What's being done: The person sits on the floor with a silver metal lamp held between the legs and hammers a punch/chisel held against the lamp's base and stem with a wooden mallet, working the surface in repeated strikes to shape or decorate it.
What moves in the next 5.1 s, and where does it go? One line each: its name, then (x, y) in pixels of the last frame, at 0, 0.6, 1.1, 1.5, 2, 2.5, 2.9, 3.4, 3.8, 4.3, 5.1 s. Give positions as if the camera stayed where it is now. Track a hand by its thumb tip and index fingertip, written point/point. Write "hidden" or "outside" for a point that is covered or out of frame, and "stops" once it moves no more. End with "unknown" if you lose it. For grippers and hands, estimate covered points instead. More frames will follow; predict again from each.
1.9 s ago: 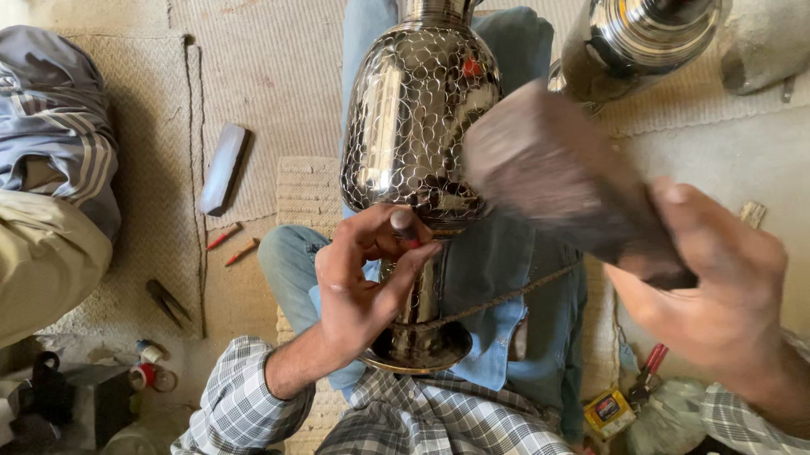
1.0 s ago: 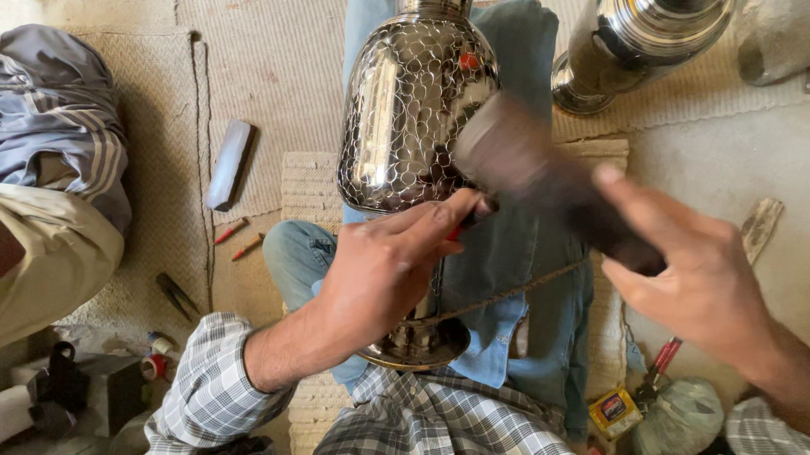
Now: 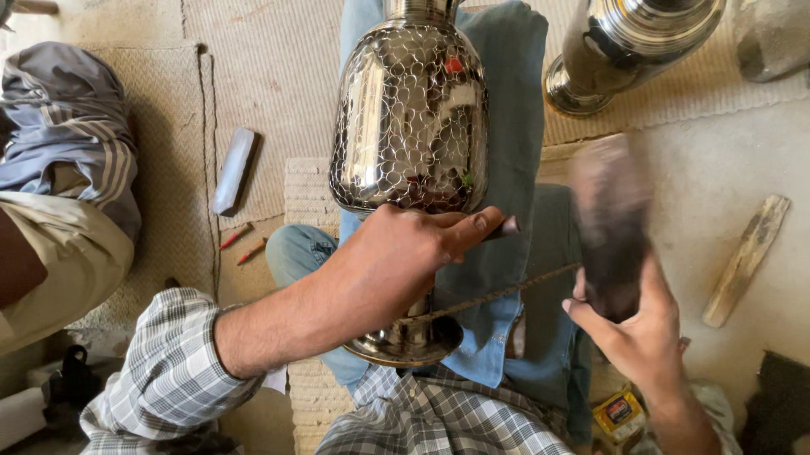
dark wooden mallet: (610, 230) (570, 296) (674, 324) (617, 321) (630, 255) (556, 228) (582, 209) (575, 200) (586, 179) (551, 218) (596, 254)
red-banded metal punch: (496, 230) (501, 253) (504, 283) (501, 276) (492, 242) (424, 224) (431, 230) (448, 223) (464, 212) (491, 216) (501, 238)
left hand: (417, 263)/(497, 206) (433, 262)/(519, 235) (464, 257)/(524, 271) (449, 252)/(516, 268) (417, 249)/(493, 222) (430, 238)/(418, 210) (433, 240)/(423, 220) (439, 243)/(448, 201) (441, 240)/(462, 192) (423, 256)/(487, 189) (427, 252)/(505, 218)
right hand: (571, 298)/(604, 232) (557, 323)/(603, 291) (566, 329)/(646, 317) (560, 322)/(590, 316) (577, 296)/(605, 274) (601, 265)/(606, 222) (613, 259)/(653, 199) (626, 255)/(647, 173) (610, 251)/(629, 171) (567, 274)/(597, 207) (558, 307)/(591, 265)

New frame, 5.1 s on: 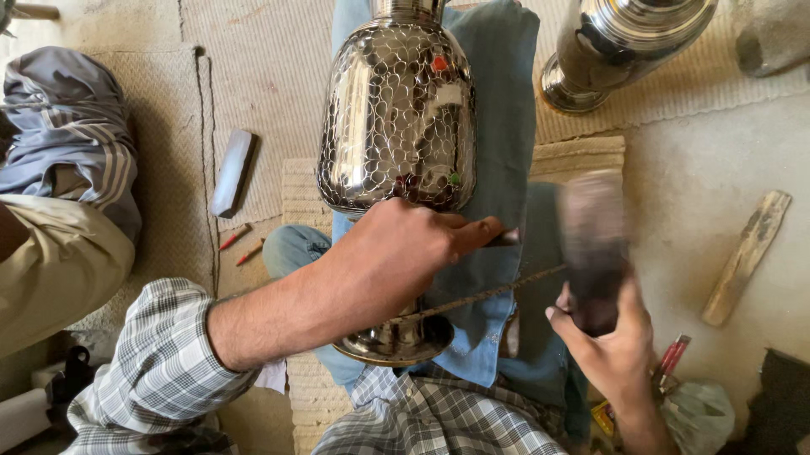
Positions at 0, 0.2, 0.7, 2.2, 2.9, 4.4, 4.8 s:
dark wooden mallet: (595, 253) (575, 265) (687, 390) (573, 166) (675, 203) (738, 127) (537, 172)
red-banded metal punch: (496, 238) (496, 249) (336, 238) (442, 232) (511, 250) (474, 235) (454, 235)
left hand: (423, 252)/(501, 218) (429, 254)/(503, 230) (376, 249)/(370, 231) (454, 254)/(438, 204) (453, 258)/(520, 228) (446, 262)/(473, 198) (444, 258)/(449, 201)
right hand: (556, 307)/(589, 265) (552, 312)/(585, 277) (535, 331)/(572, 314) (690, 247)/(619, 126) (651, 279)/(730, 187) (675, 249)/(700, 169) (642, 215)/(581, 108)

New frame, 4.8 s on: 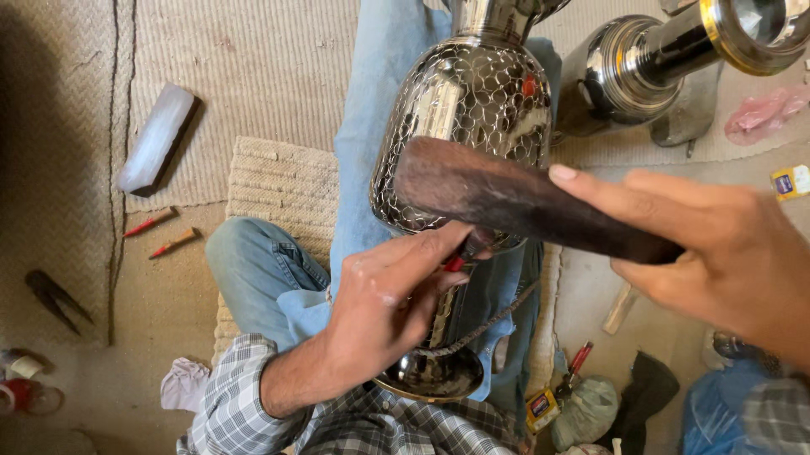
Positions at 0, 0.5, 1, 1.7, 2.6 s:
dark wooden mallet: (532, 202) (495, 182) (566, 196) (586, 256) (558, 94)
red-banded metal punch: (461, 255) (431, 247) (472, 258) (483, 270) (414, 249)
left hand: (441, 275)/(467, 223) (438, 272)/(430, 223) (454, 269)/(483, 224) (431, 281)/(509, 238) (437, 267)/(406, 227)
right hand: (608, 252)/(591, 157) (583, 227)/(524, 138) (628, 257)/(616, 166) (641, 293)/(660, 244) (638, 196)/(606, 65)

